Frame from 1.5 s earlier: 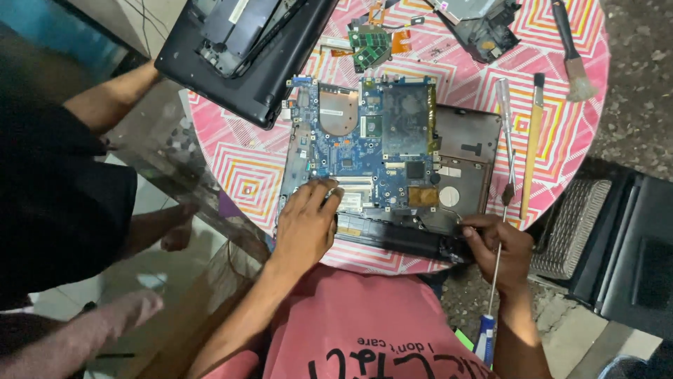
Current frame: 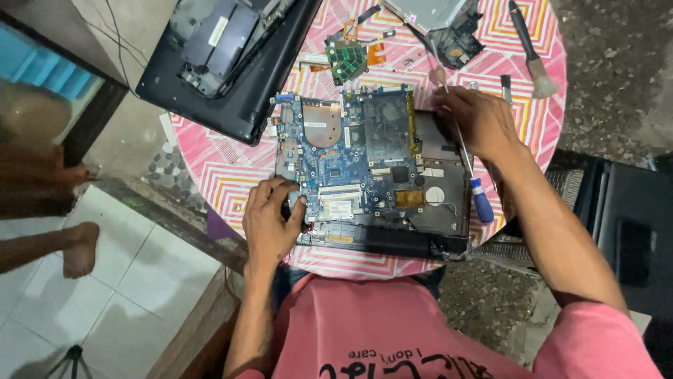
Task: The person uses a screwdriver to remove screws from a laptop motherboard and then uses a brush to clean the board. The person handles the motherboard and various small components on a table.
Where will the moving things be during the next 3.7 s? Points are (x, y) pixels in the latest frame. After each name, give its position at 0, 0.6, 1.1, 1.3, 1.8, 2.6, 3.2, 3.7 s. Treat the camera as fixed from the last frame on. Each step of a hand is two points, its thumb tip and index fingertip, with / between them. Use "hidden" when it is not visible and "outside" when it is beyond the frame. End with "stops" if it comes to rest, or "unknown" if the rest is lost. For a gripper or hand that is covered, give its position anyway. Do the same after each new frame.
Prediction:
long screwdriver with blue and white handle: (462, 140) (445, 129) stops
thin brush with long yellow handle: (508, 97) (508, 97) (508, 97) (508, 97) (494, 152) (567, 260) (331, 333) (294, 326)
green RAM module: (343, 57) (343, 57) (343, 57) (343, 57) (342, 55) (299, 147) (332, 197) (329, 187)
left hand: (302, 201)/(297, 191) (303, 204)/(298, 194) (271, 201)/(278, 193) (292, 172)/(291, 160) (335, 59)/(323, 45) (291, 161)/(288, 146) (314, 207)/(319, 188) (311, 201)/(315, 179)
right hand: (438, 112)/(443, 105) (442, 92)/(444, 96) (516, 136)/(516, 132) (500, 151)/(512, 147) (511, 150)/(512, 145) (568, 230)/(561, 217) (421, 250)/(413, 237) (413, 250)/(409, 243)

